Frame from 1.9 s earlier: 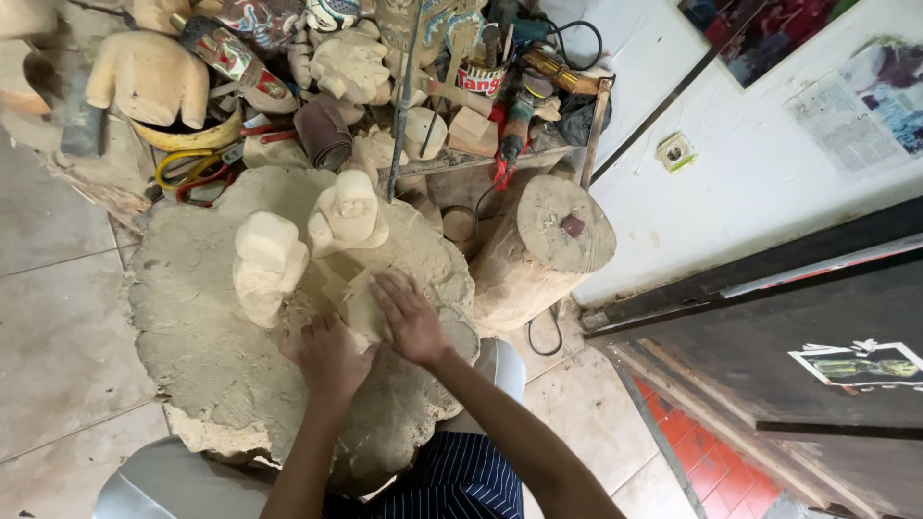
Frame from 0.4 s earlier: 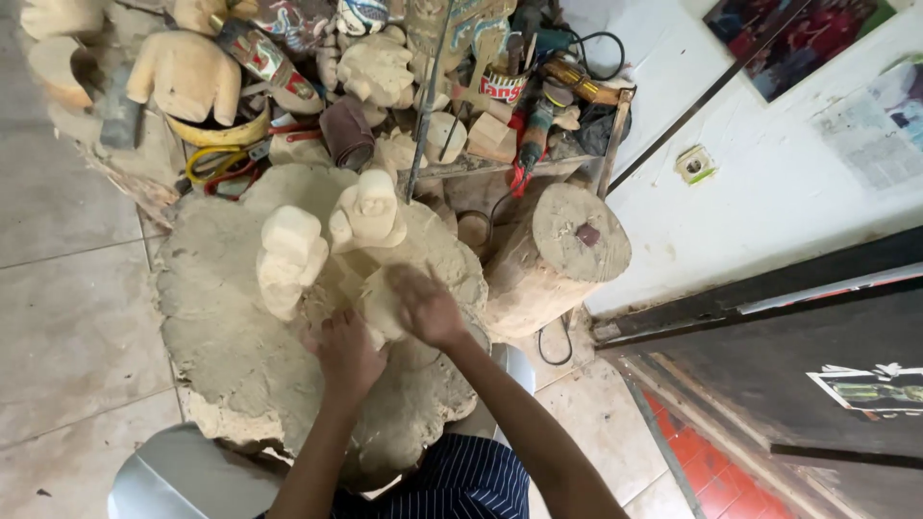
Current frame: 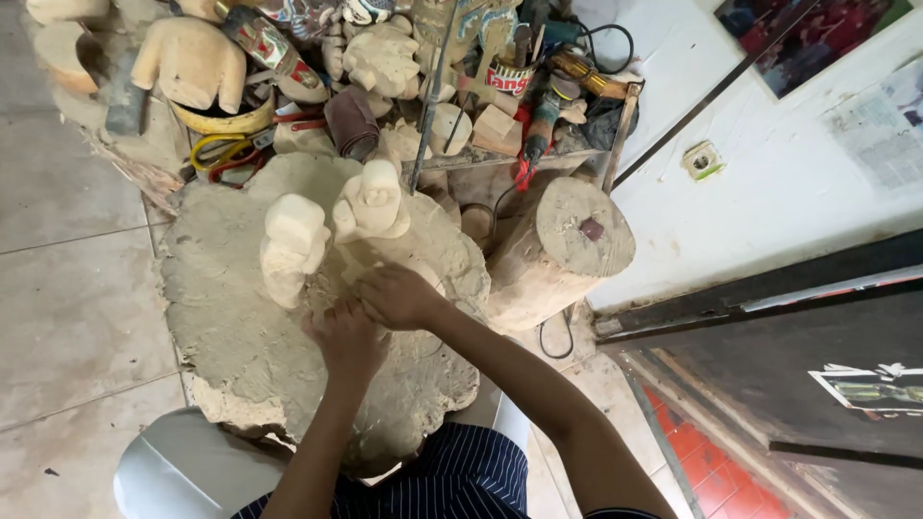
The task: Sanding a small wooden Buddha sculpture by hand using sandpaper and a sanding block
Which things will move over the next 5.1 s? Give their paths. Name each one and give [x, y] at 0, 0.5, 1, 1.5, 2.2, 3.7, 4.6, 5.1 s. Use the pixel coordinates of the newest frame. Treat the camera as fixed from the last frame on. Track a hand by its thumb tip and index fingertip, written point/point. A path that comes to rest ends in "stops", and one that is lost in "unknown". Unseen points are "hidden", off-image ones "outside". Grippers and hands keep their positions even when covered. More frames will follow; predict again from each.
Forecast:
small wooden Buddha sculpture: [404, 288] [389, 305] [388, 304] [384, 298] [384, 295] [386, 302] [383, 299] [380, 297]
right hand: [361, 303]/[357, 291] [360, 297]/[364, 281] [370, 280]/[366, 263] [404, 290]/[393, 261] [397, 304]/[388, 273] [375, 268]/[372, 262] [384, 307]/[375, 277] [396, 317]/[388, 287]

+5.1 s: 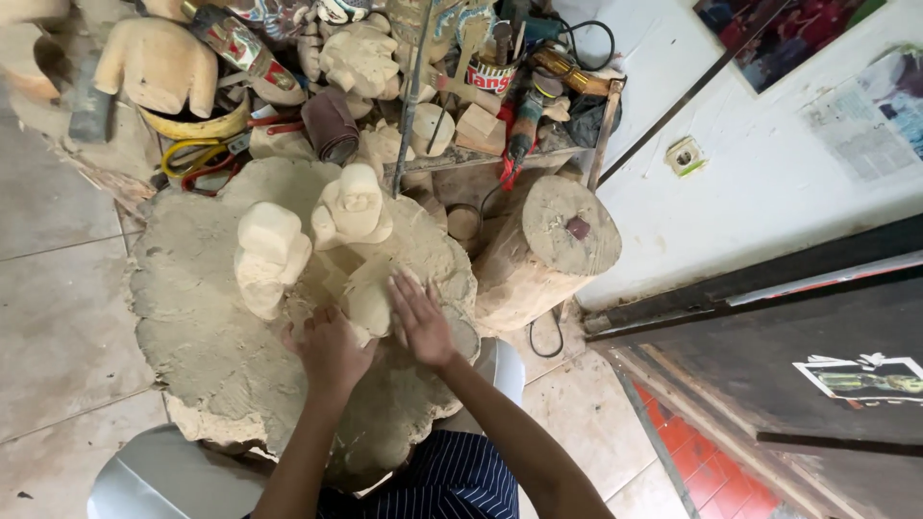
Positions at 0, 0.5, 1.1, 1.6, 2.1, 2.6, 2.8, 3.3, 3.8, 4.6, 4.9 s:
small wooden Buddha sculpture: [369, 300] [375, 292] [371, 307] [403, 282] [389, 282] [393, 282] [387, 288] [381, 295] [357, 307] [388, 291] [386, 290]
dark sandpaper sanding block: hidden hidden hidden hidden hidden hidden hidden [447, 292] [407, 296] hidden hidden
left hand: [375, 338]/[336, 313] [380, 337]/[338, 310] [379, 333]/[340, 312] [380, 334]/[340, 311] [381, 334]/[342, 314] [378, 337]/[341, 314] [379, 340]/[341, 314] [379, 335]/[342, 300] [379, 322]/[348, 272] [418, 300]/[377, 263] [416, 302]/[375, 263]
right hand: [385, 320]/[376, 290] [379, 303]/[366, 277] [355, 292]/[351, 277] [342, 294]/[342, 278] [364, 300]/[353, 277] [382, 310]/[380, 281] [463, 253]/[460, 237] [465, 278]/[448, 266] [421, 286]/[403, 275] [416, 294]/[401, 283] [412, 303]/[405, 296]

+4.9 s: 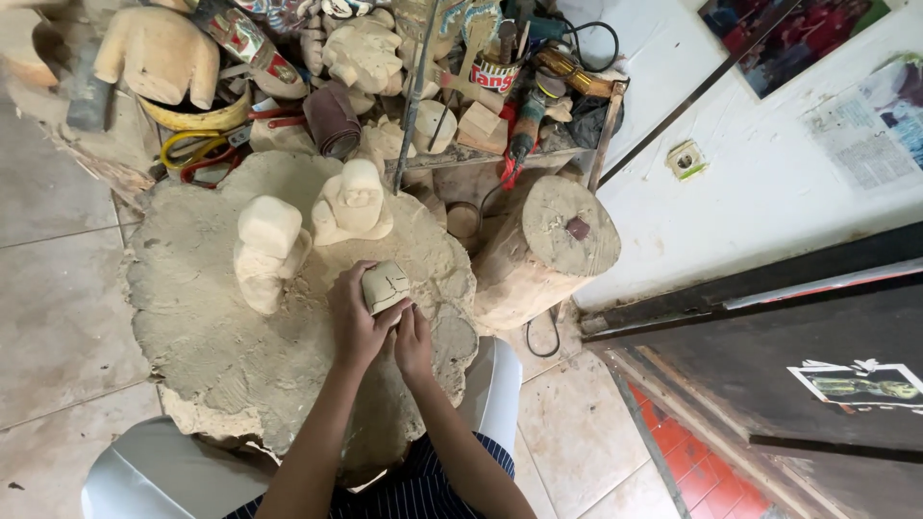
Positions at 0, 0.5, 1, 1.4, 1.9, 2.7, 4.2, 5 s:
small wooden Buddha sculpture: [384, 290] [383, 292] [384, 295] [383, 292] [383, 292] [382, 296] [383, 317] [386, 308]
left hand: [413, 302]/[373, 263] [414, 305]/[373, 266] [413, 302]/[373, 264] [412, 301]/[372, 263] [409, 296]/[368, 261] [413, 301]/[366, 269] [404, 261]/[404, 265] [400, 263]/[411, 257]
right hand: [409, 303]/[402, 295] [413, 303]/[403, 286] [403, 317]/[401, 301] [406, 326]/[406, 299] [406, 316]/[404, 302] [413, 319]/[404, 298] [411, 306]/[401, 296] [414, 299]/[400, 288]

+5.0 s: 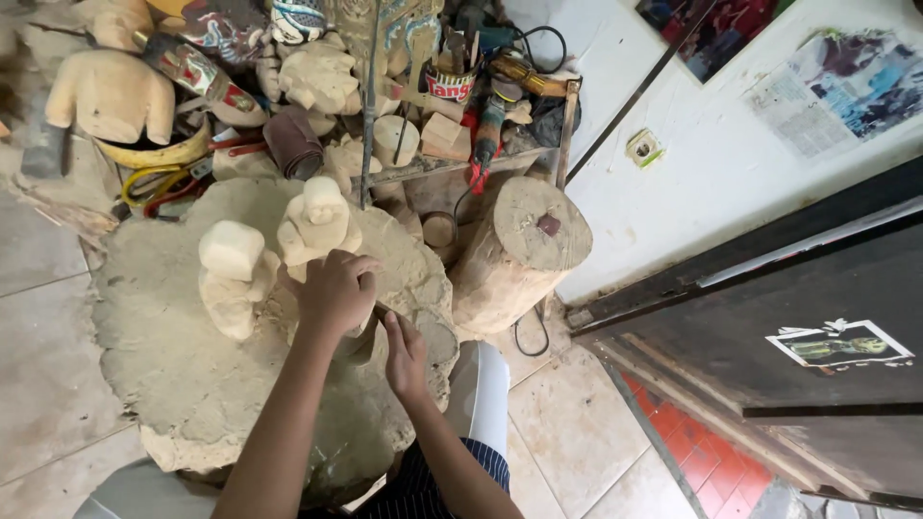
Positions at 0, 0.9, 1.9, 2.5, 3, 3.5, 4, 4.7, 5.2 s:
right hand: [385, 308]/[371, 299] [389, 318]/[379, 316] [380, 316]/[374, 307] [388, 314]/[376, 306] [391, 319]/[380, 314] [387, 325]/[378, 320] [389, 325]/[379, 321] [391, 316]/[380, 308] [392, 315]/[375, 326]

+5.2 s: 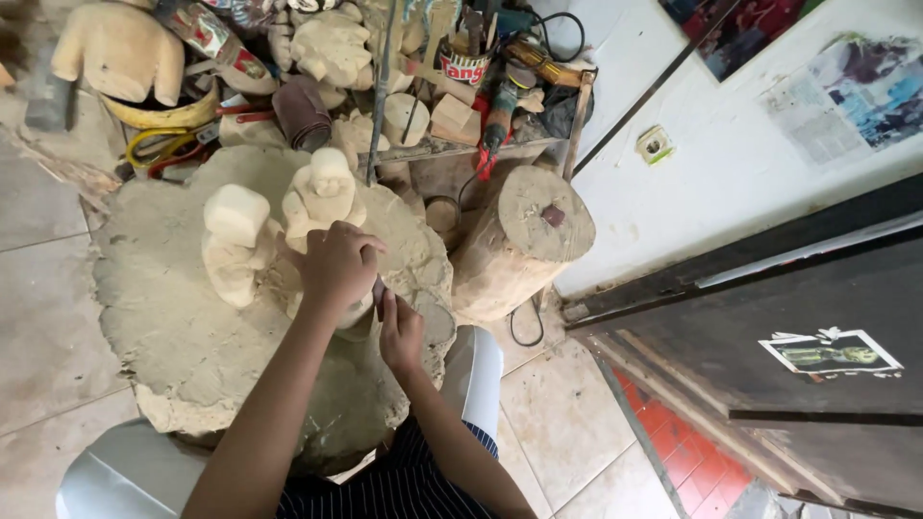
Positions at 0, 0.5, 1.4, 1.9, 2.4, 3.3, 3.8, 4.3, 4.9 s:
right hand: [396, 294]/[378, 304] [389, 292]/[378, 286] [393, 302]/[383, 283] [391, 317]/[382, 291] [393, 308]/[381, 286] [393, 308]/[378, 283] [397, 309]/[384, 281] [392, 307]/[380, 283] [391, 319]/[380, 296]

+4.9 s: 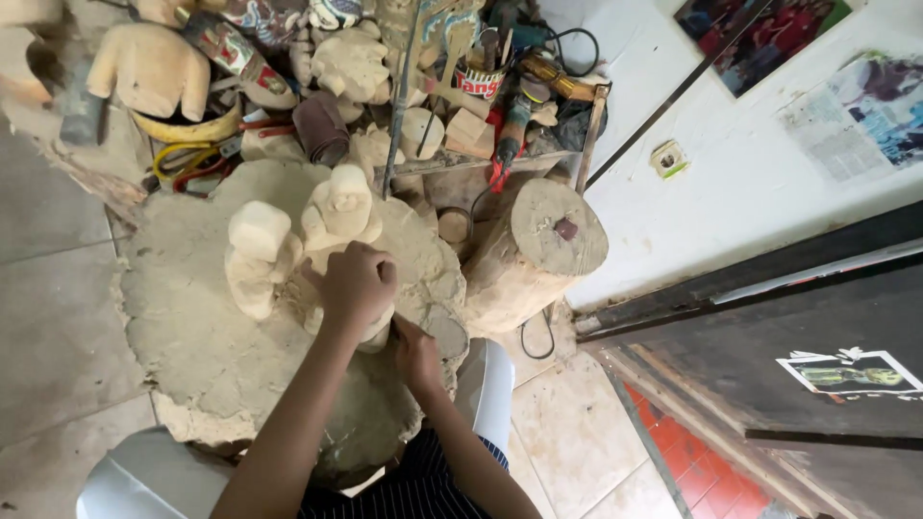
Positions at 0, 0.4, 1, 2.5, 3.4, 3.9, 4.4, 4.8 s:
small wooden Buddha sculpture: [372, 324] [349, 338] [352, 309] [343, 289] [348, 300] [352, 306] [362, 288] [357, 295]
dark sandpaper sanding block: [394, 324] [377, 310] [382, 285] [363, 291] hidden hidden hidden hidden
left hand: [386, 266]/[394, 266] [374, 362]/[327, 308] [358, 351]/[326, 300] [362, 338]/[324, 292] [382, 335]/[316, 293] [384, 332]/[318, 293] [378, 340]/[321, 298] [376, 336]/[322, 286]
right hand: [401, 331]/[390, 308] [390, 327]/[381, 305] [389, 301]/[377, 281] [347, 293]/[365, 291] [345, 276]/[350, 261] [327, 288]/[329, 282] [321, 300]/[326, 294] [329, 299]/[322, 284]

